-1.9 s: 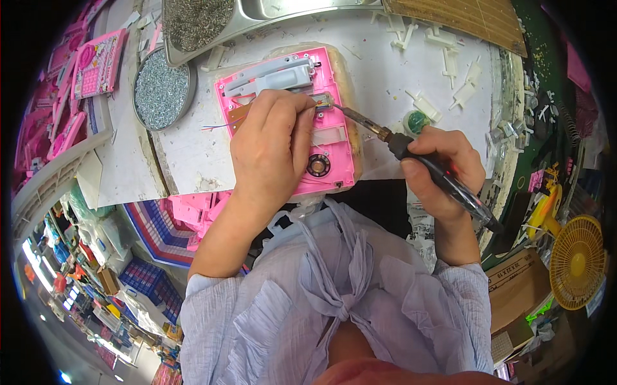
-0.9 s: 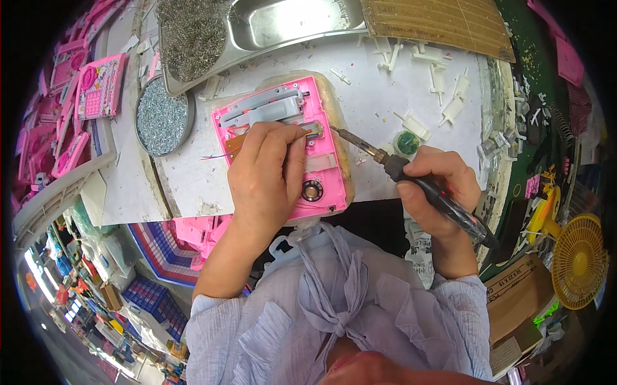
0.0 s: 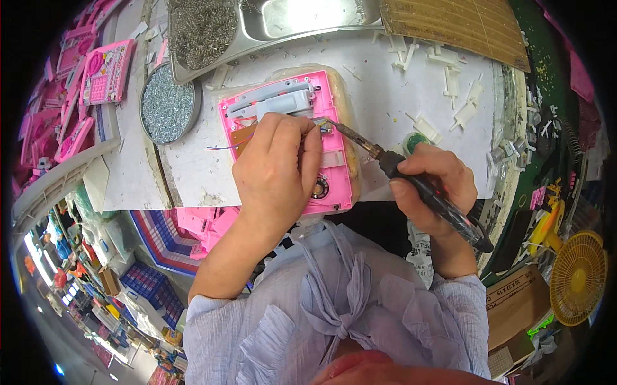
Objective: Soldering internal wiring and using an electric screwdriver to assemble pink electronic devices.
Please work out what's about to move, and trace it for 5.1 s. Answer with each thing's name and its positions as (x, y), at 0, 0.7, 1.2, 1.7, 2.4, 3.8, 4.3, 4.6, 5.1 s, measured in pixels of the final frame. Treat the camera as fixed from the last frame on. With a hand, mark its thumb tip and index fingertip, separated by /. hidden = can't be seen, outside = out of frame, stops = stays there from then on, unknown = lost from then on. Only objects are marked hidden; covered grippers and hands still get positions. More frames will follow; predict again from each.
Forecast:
black soldering iron: (415, 181) (414, 189) (416, 186) (423, 182) (316, 87) (387, 114) (372, 184) (367, 181) (361, 184)
red and blue wire pair: (222, 147) (222, 147) (222, 147) (244, 137) (253, 105) (257, 128) (267, 128) stops
left hand: (312, 130)/(307, 129) (312, 129)/(307, 130) (313, 133)/(310, 127) (233, 146)/(225, 134) (276, 118)/(277, 109) (278, 124)/(272, 120) stops
right hand: (385, 182)/(403, 162) (388, 186)/(408, 173) (388, 183)/(408, 168) (400, 181)/(420, 165) (279, 113)/(274, 44) (336, 113)/(352, 64) (349, 180)/(363, 156) (342, 178)/(354, 154) (342, 177)/(343, 164)

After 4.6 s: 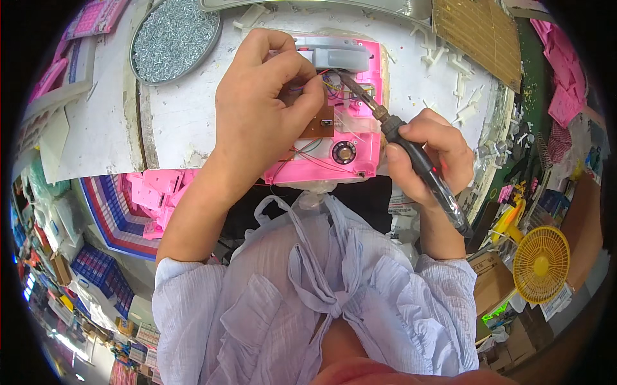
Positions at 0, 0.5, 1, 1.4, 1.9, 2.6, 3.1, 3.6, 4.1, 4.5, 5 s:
black soldering iron: (410, 151) (407, 153) (408, 146) (409, 141) (420, 149) (439, 157) (453, 158) (386, 107) (463, 178) (425, 197) (434, 196)
thin speaker wires: (309, 147) (309, 147) (309, 147) (309, 147) (309, 147) (309, 147) (348, 124) (348, 117) (338, 139) stops
left hand: (313, 79)/(308, 77) (314, 80)/(308, 77) (313, 79)/(308, 76) (311, 78)/(307, 73) (313, 78)/(306, 74) (311, 82)/(307, 70) (346, 130)/(347, 120) (338, 124)/(335, 117) (332, 136)/(342, 127) (332, 138)/(342, 131) (332, 140)/(343, 132)
right hand: (380, 146)/(404, 125) (379, 145)/(402, 130) (383, 136)/(399, 119) (382, 133)/(399, 114) (394, 144)/(416, 124) (421, 153)/(444, 135) (435, 153)/(458, 133) (360, 112)/(378, 69) (440, 176)/(460, 156) (402, 192)/(415, 178) (415, 192)/(426, 175)

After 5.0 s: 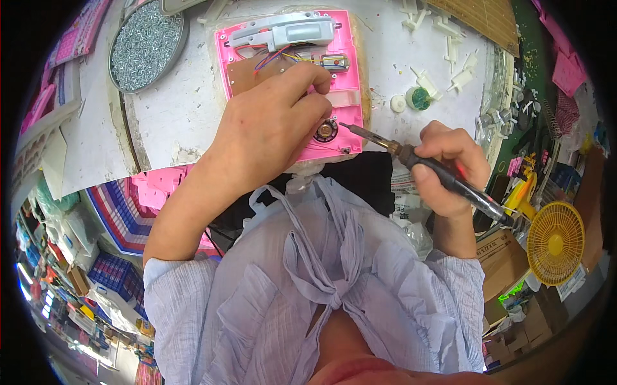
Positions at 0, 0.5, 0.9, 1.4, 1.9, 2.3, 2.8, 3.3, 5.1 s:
black soldering iron: (430, 169) (428, 168) (422, 165) (437, 169) (562, 189) hidden hidden hidden hidden
pink device housing with electronics: (291, 83) (291, 83) (291, 83) (291, 83) (291, 83) (291, 83) (291, 83) (291, 83) (311, 93)
thin speaker wires: (323, 119) (326, 119) (330, 122) hidden hidden hidden (318, 129) (292, 129) (292, 129)
left hand: (313, 119)/(321, 109) (312, 122)/(326, 112) (310, 127)/(325, 115) (309, 132)/(320, 122) (301, 127)/(316, 113) (296, 126)/(312, 110) (299, 131)/(320, 113) (291, 127)/(315, 107) (320, 60)/(335, 46)
right hand: (408, 167)/(418, 147) (406, 170)/(417, 148) (401, 167)/(409, 147) (419, 167)/(430, 145) (567, 192)/(565, 196) (541, 148)/(531, 127) (329, 138)/(342, 133) (361, 76)/(377, 69) unknown

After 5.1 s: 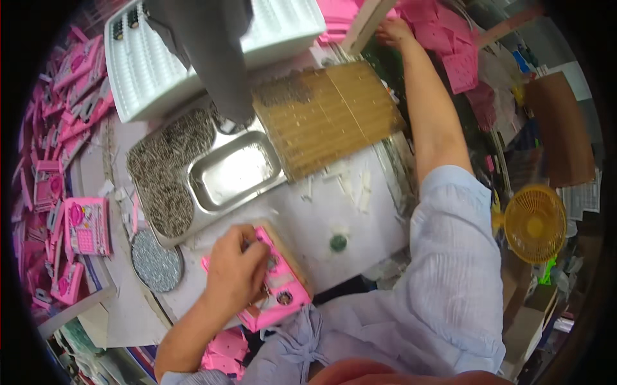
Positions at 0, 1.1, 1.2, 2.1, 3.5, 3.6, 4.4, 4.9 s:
pink back cover: hidden hidden (444, 93) (258, 271) (252, 275) (251, 276) (256, 272) (255, 273)
left hand: (261, 256)/(263, 249) (259, 247)/(257, 234) (247, 264)/(247, 238) (248, 292)/(213, 265) (282, 322)/(278, 319) (283, 323)/(278, 319) (257, 313)/(264, 297) (263, 304)/(265, 289)

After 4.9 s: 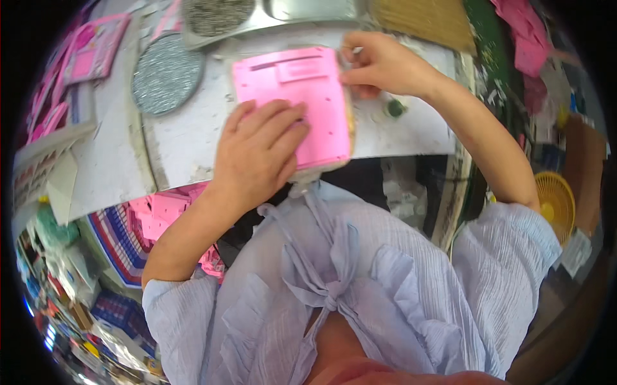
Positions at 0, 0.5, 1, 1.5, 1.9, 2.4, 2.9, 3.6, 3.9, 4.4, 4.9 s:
left hand: (288, 148)/(304, 125) (186, 100)/(183, 93) (155, 78)/(151, 86) (224, 89)/(220, 95) (250, 79)/(229, 87) (166, 82)/(156, 84) (165, 92)/(158, 95) (309, 105)/(320, 98) (235, 93)/(233, 85) (243, 88)/(243, 81) (235, 95)/(241, 82)
right hand: (340, 77)/(350, 66) (190, 65)/(190, 60) (178, 58)/(178, 58) (353, 28)/(347, 29) (333, 46)/(329, 44) (329, 36)/(321, 26) (172, 58)/(175, 56) (381, 103)/(382, 94) (359, 125)/(363, 117) (356, 134)/(357, 125) (357, 135)/(356, 123)

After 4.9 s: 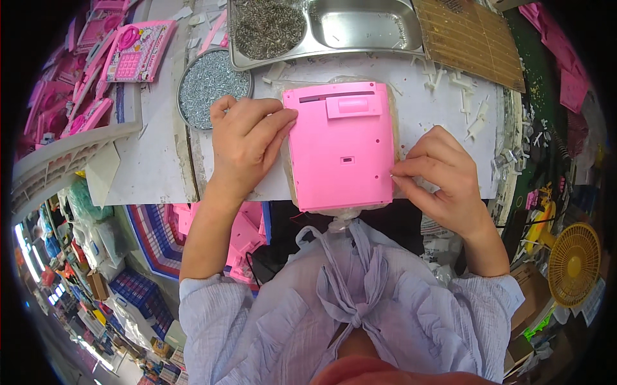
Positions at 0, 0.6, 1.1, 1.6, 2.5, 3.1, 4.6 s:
gray electric screwdriver: hidden hidden hidden hidden (499, 245) (459, 293) (477, 170)
left hand: (285, 122)/(291, 111) (220, 93)/(215, 93) (207, 91)/(201, 95) (344, 170)/(340, 167) (353, 179)/(352, 173) (349, 181)/(348, 176) (349, 186)/(351, 178)
right hand: (402, 178)/(402, 169) (392, 182)/(385, 172) (419, 162)/(408, 149) unknown

